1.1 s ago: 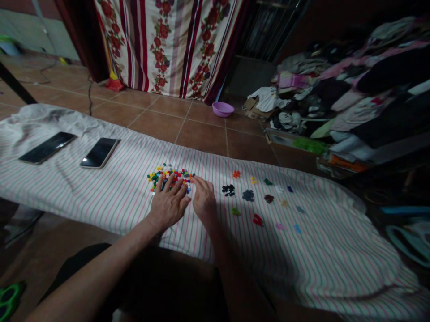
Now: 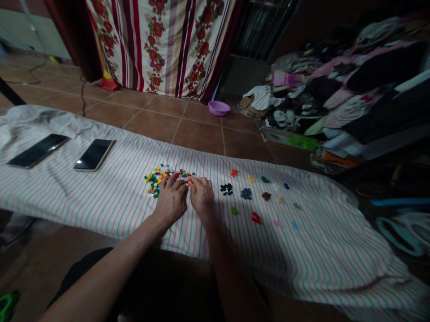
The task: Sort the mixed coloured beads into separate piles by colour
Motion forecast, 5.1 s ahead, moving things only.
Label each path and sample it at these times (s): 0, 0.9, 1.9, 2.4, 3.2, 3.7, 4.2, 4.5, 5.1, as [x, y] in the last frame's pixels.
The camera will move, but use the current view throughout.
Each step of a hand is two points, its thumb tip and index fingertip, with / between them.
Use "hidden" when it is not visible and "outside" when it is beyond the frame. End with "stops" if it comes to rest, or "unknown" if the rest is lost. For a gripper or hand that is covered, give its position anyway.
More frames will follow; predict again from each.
left hand: [184, 192]/[189, 189] [188, 177]/[189, 176] [184, 177]/[185, 179] [182, 176]/[184, 178] [188, 186]/[189, 185] [185, 194]/[186, 197] [192, 212]/[192, 215] stops
right hand: [193, 184]/[189, 177] [196, 187]/[187, 180] [197, 185]/[188, 182] [197, 186]/[189, 180] [191, 190]/[188, 186] [192, 191]/[189, 186] [198, 194]/[190, 191] stops

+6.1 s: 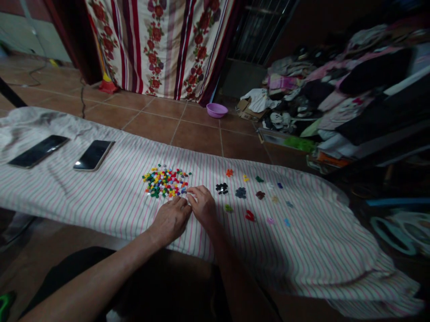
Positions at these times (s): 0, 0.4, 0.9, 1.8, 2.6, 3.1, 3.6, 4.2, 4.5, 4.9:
left hand: [187, 214]/[189, 213] [187, 212]/[189, 213] [178, 209]/[180, 203] [178, 207]/[181, 196] [177, 209]/[178, 210] [172, 199]/[172, 202] [163, 191]/[164, 188] [180, 188]/[181, 178] [180, 187]/[180, 183] [175, 195]/[179, 190]

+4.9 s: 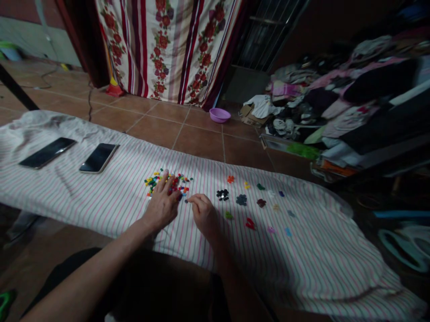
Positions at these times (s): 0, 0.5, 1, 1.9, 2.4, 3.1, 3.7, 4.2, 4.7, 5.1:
small grey bead: [186, 200] [182, 206] [183, 204] [187, 197] [185, 194] [192, 195] [224, 195] [251, 204] stops
left hand: [175, 199]/[180, 195] [172, 206]/[181, 200] [178, 209]/[184, 205] [183, 197]/[186, 195] [183, 195]/[186, 193] [183, 196]/[189, 194] [186, 199]/[193, 197] [191, 201]/[197, 200] stops
right hand: [195, 203]/[186, 201] [195, 208]/[182, 206] [196, 207]/[186, 204] [191, 200]/[188, 194] [186, 198]/[187, 191] [194, 199]/[192, 193] [226, 198]/[223, 192] [254, 207]/[252, 204] [253, 208]/[249, 205] [255, 208]/[249, 203]

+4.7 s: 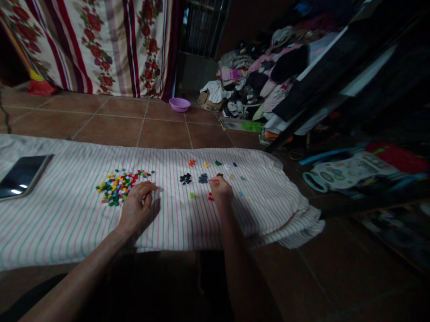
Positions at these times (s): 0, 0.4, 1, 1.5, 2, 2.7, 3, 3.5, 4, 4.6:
small grey bead: [210, 181] [211, 179] [200, 178] hidden hidden hidden hidden hidden hidden hidden
small grey bead: hidden hidden hidden hidden hidden [150, 179] [150, 179] [159, 175] [176, 180] [215, 177]
left hand: [149, 193]/[157, 191] [149, 193]/[157, 191] [165, 206]/[172, 204] [158, 204]/[164, 203] [147, 202]/[153, 202] [147, 202]/[153, 204] [149, 202]/[154, 204] [154, 201]/[158, 202] [161, 196]/[163, 199] [165, 195]/[167, 197]
right hand: [213, 182]/[211, 181] [215, 182]/[210, 179] [203, 180]/[200, 179] [170, 185]/[163, 183] [154, 181]/[144, 175] [154, 180]/[150, 180] [153, 181]/[152, 181] [159, 177]/[158, 174] [179, 178]/[177, 176] [217, 178]/[216, 175]

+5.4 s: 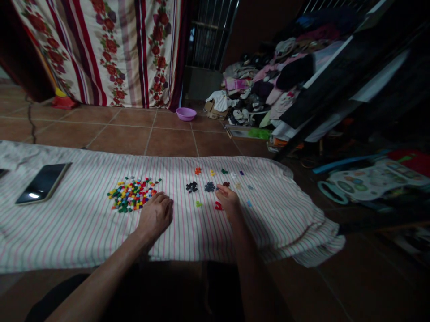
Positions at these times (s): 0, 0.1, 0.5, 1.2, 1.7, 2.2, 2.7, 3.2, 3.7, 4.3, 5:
left hand: [171, 203]/[173, 205] [171, 203]/[173, 205] [170, 204]/[173, 207] [162, 210]/[167, 213] [141, 219]/[145, 220] [140, 209]/[144, 205] [142, 208]/[147, 206] [132, 199]/[134, 192] [140, 214]/[142, 203] [130, 207]/[135, 200] [138, 205]/[139, 208]
right hand: [215, 191]/[215, 187] [215, 191]/[215, 187] [216, 191]/[215, 187] [189, 191]/[187, 189] [162, 196]/[151, 191] [160, 195]/[149, 193] [161, 195]/[149, 193] [161, 196]/[149, 195] [162, 197]/[149, 197] [161, 198]/[149, 196] [159, 200]/[148, 198]

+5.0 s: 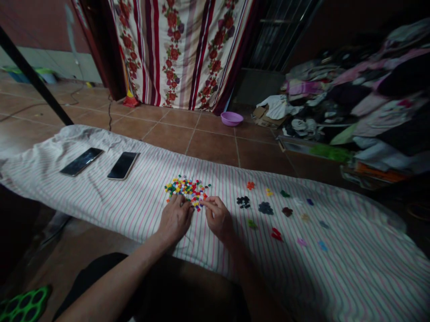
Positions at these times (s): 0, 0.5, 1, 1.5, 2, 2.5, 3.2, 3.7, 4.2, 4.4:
small white bead: hidden hidden [201, 203] [202, 204] [204, 206] [205, 209] [297, 217] [292, 218] [296, 220] [300, 212]
left hand: [191, 208]/[190, 210] [192, 206]/[193, 207] [197, 208]/[199, 208] [199, 212]/[203, 213] [201, 212]/[201, 216] [204, 216]/[204, 219] [208, 216]/[203, 220] stops
right hand: [209, 208]/[199, 203] [209, 207]/[200, 201] [205, 205]/[199, 200] [204, 210]/[198, 206] [209, 210]/[203, 205] [209, 214]/[201, 206] [303, 223]/[297, 214] [295, 223]/[287, 213] [302, 226]/[296, 214] [297, 226]/[296, 211]

